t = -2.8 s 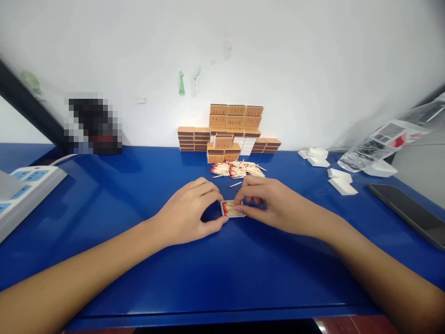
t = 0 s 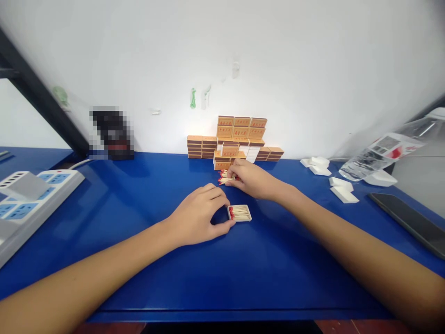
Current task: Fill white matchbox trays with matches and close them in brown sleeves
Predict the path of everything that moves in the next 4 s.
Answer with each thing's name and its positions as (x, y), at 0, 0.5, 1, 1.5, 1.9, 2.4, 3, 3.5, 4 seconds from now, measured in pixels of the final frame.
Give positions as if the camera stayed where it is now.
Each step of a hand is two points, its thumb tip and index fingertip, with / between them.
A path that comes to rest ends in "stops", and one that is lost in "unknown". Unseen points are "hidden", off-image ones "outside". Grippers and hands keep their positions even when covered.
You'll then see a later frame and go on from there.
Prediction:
small bunch of red-tipped matches: (227, 179) (235, 185) (233, 203) (232, 206) (234, 206) (234, 207) hidden hidden hidden
small bunch of red-tipped matches: hidden hidden hidden hidden hidden hidden (240, 187) (234, 204) (234, 205)
left hand: (235, 220)/(231, 212) (232, 215)/(228, 206) (230, 212)/(228, 203) (231, 214)/(227, 206) stops
right hand: (227, 182)/(230, 181) (239, 187)/(244, 189) (241, 202)/(238, 205) (238, 206)/(240, 207) (238, 205)/(240, 207) (239, 203)/(241, 207) (245, 186)/(249, 192) (240, 202)/(237, 205) (241, 205)/(240, 208)

